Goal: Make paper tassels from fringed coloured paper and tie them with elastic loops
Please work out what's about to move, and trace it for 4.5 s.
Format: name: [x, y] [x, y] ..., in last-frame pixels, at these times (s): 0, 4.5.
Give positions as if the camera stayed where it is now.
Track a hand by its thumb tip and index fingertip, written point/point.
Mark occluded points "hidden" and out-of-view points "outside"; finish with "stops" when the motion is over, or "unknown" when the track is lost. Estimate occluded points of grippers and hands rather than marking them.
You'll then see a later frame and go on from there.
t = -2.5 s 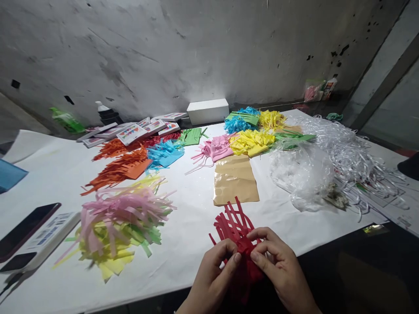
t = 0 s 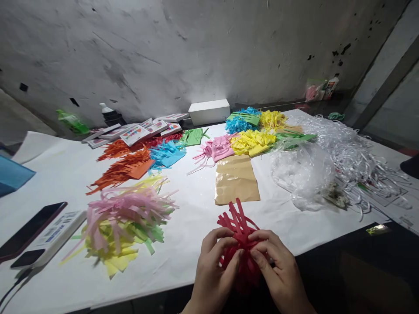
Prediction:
folded stack of red fringed paper: [241, 244] [249, 157]
right hand: [255, 249]/[250, 261] [263, 220]/[249, 209]

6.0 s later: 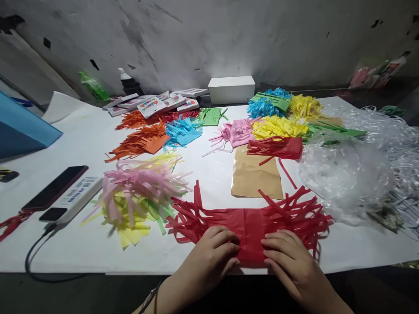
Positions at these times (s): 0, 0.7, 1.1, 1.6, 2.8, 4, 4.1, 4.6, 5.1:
red fringed paper sheet: [247, 230] [247, 231] [248, 232] [249, 232] [247, 236] [251, 236] [254, 238] [252, 240] [250, 238]
left hand: [236, 255]/[242, 256] [235, 254]/[243, 255] [242, 259]/[243, 258] [243, 260]/[244, 258] [223, 238]/[233, 242] [247, 249]/[247, 242] [245, 248]/[246, 245] [233, 225]/[235, 232] [244, 236]/[246, 235]
right hand: [271, 259]/[263, 256] [262, 255]/[259, 262] [263, 251]/[263, 262] [262, 256]/[260, 264] [266, 239]/[258, 241] [262, 239]/[257, 241] [264, 244]/[257, 242] [269, 233]/[263, 238] [258, 240]/[251, 243]

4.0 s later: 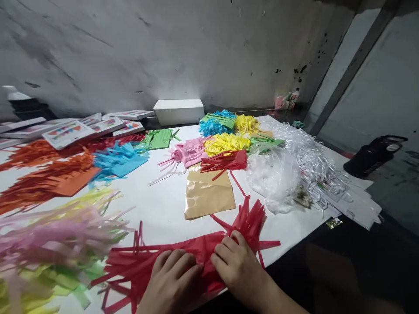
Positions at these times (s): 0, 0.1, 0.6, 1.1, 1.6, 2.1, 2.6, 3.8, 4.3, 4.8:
red fringed paper sheet: [202, 260] [205, 260] [208, 263] [203, 262] [204, 265] [206, 263] [201, 262] [203, 257] [205, 242] [196, 241]
red fringed paper sheet: hidden hidden hidden hidden hidden hidden hidden hidden [278, 203] [264, 304]
left hand: [204, 276]/[204, 268] [201, 276]/[203, 272] [190, 255]/[193, 263] [199, 262]/[202, 260] [189, 267]/[192, 273] [197, 266]/[200, 268] [197, 265]/[199, 271] [202, 264]/[204, 273] [192, 262]/[193, 241] [276, 288]/[280, 284]
right hand: [218, 258]/[214, 262] [220, 263]/[214, 263] [222, 249]/[219, 256] [211, 261]/[206, 267] [220, 255]/[217, 260] [219, 244]/[221, 252] [206, 263]/[204, 270] [214, 257]/[207, 267] [308, 202]/[308, 199] [288, 295]/[266, 284]

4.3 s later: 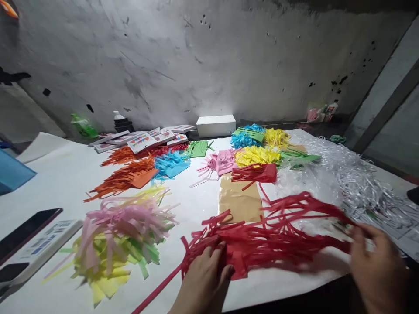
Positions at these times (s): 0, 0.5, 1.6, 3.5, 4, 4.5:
red fringed paper sheet: [314, 222] outside hidden [286, 310] outside outside
left hand: [223, 264]/[223, 243] [317, 310]/[321, 309] [311, 260]/[312, 269] [296, 278]/[289, 287] outside outside
right hand: [354, 227]/[353, 224] outside/[305, 303] unknown

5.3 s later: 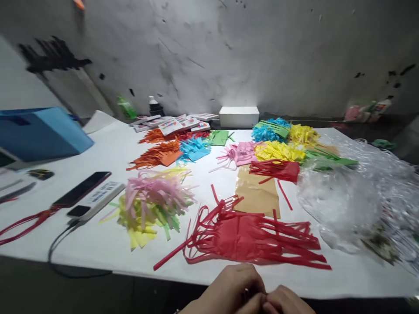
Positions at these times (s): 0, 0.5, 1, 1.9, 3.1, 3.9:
red fringed paper sheet: [238, 235] [238, 235] [238, 235] [245, 244] [245, 259] [247, 280]
left hand: [259, 301]/[265, 306] outside/[246, 304] outside [226, 234]/[227, 241] [229, 260]/[234, 267] [237, 279]/[237, 289]

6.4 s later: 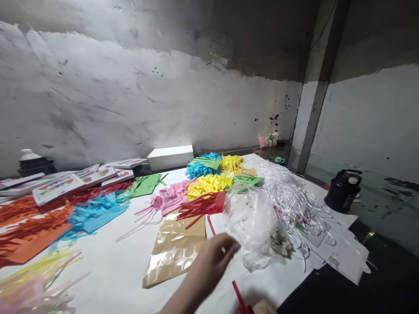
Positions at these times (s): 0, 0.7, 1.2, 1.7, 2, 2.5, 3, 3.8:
clear elastic loop: hidden [240, 234] [210, 291] outside outside outside outside outside
left hand: [237, 244]/[237, 254] [245, 233]/[237, 232] [210, 296]/[209, 281] outside outside outside outside outside

